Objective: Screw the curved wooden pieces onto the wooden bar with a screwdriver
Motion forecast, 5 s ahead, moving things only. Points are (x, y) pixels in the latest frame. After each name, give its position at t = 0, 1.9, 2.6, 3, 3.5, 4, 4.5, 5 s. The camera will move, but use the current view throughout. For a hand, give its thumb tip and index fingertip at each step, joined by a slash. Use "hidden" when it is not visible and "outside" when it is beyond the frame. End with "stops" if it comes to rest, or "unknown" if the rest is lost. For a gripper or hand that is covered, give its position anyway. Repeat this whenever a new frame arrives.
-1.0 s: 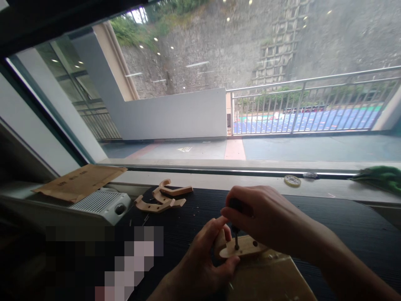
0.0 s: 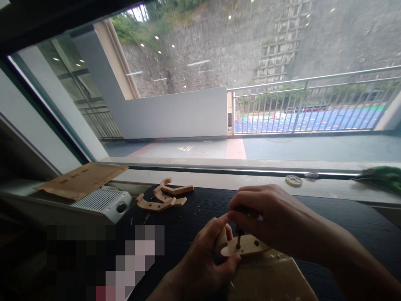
black-handled screwdriver: (240, 220) (243, 227) (246, 241) (247, 250) (254, 241) (250, 240) (243, 245) (244, 248)
wooden bar with curved wooden piece attached: (240, 246) (242, 254) (240, 266) (239, 269) (243, 268) (242, 269) (240, 270) (238, 272)
left hand: (233, 256)/(232, 220) (234, 265)/(237, 223) (239, 280)/(241, 233) (240, 285)/(246, 239) (238, 288)/(243, 235) (238, 285)/(244, 233) (238, 279)/(242, 248) (240, 279)/(244, 258)
right hand: (232, 217)/(236, 225) (240, 227)/(240, 234) unknown

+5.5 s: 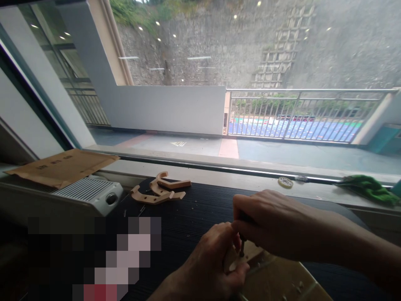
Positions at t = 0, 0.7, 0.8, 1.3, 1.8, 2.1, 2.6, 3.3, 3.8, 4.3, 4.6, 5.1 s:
black-handled screwdriver: (244, 226) (247, 222) (250, 224) (267, 221) (269, 223) (261, 225) (259, 226) (270, 228) (268, 226) (263, 226) (261, 231) (258, 238)
left hand: (237, 266)/(241, 250) (238, 268)/(242, 248) (239, 272)/(244, 244) (239, 276)/(247, 227) (238, 271)/(247, 225) (238, 272)/(249, 231) (237, 269)/(247, 229) (245, 275)/(249, 228) (250, 284)/(250, 229) (246, 276)/(250, 229) (241, 274)/(248, 229) (241, 278)/(248, 235)
right hand: (244, 222)/(254, 232) (238, 226)/(247, 231) (239, 227)/(245, 231) (253, 223)/(264, 229) (252, 227)/(263, 230) (248, 230)/(258, 234) (246, 229)/(256, 234) (254, 232)/(264, 239) (254, 230)/(263, 234) (250, 229)/(259, 234) (248, 233)/(257, 240) (254, 244)/(257, 252)

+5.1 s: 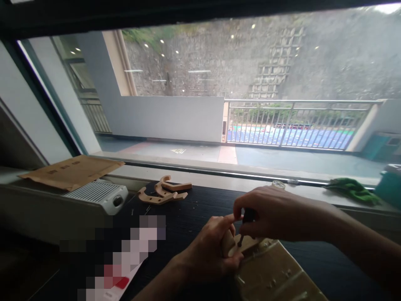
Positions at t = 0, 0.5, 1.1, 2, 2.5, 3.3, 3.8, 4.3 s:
left hand: (236, 259)/(241, 223) (236, 251)/(238, 221) (235, 250)/(235, 232) (236, 250)/(239, 226) (237, 250)/(237, 233) (236, 251)/(238, 229) (237, 251)/(237, 236) (236, 250)/(239, 232)
right hand: (243, 224)/(246, 230) (239, 232)/(240, 226) (245, 225)/(247, 232) (244, 218)/(253, 227) (243, 221)/(248, 226) (241, 214)/(249, 221) (242, 216)/(253, 224) (242, 214)/(253, 221)

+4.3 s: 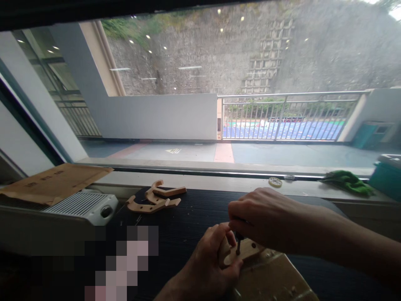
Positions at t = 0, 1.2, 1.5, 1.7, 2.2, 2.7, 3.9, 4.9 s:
right hand: (237, 225)/(250, 233) (232, 225)/(244, 232) (234, 225)/(247, 233) (237, 232)/(250, 241) (234, 227)/(248, 235) (233, 222)/(246, 232) (237, 237)/(246, 246) (236, 224)/(248, 233)

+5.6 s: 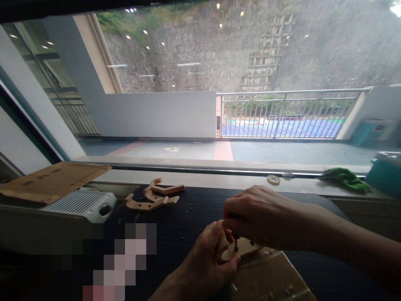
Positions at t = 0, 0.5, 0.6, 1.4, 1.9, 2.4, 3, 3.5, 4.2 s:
right hand: (227, 222)/(242, 230) (233, 228)/(245, 237) (230, 221)/(243, 230) (229, 217)/(242, 227) (231, 232)/(246, 240) (237, 234)/(248, 241) (232, 227)/(246, 230) (231, 216)/(244, 225) (232, 221)/(245, 228)

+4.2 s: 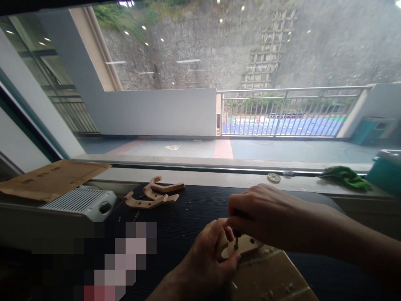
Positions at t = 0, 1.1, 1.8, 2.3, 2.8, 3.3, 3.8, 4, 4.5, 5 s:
left hand: (233, 255)/(232, 240) (233, 258)/(233, 240) (233, 257)/(233, 236) (233, 255)/(232, 239) (234, 256)/(232, 236) (234, 259)/(235, 234) (234, 256)/(231, 241) (235, 258)/(233, 240) (234, 256)/(234, 231) (234, 258)/(234, 236)
right hand: (232, 219)/(245, 226) (239, 230)/(245, 236) (238, 230)/(247, 234) (231, 219)/(242, 223) (242, 226)/(250, 234) (238, 225)/(247, 228) (234, 218)/(242, 226) (239, 223)/(245, 231) (234, 222)/(245, 228) (241, 226)/(248, 233)

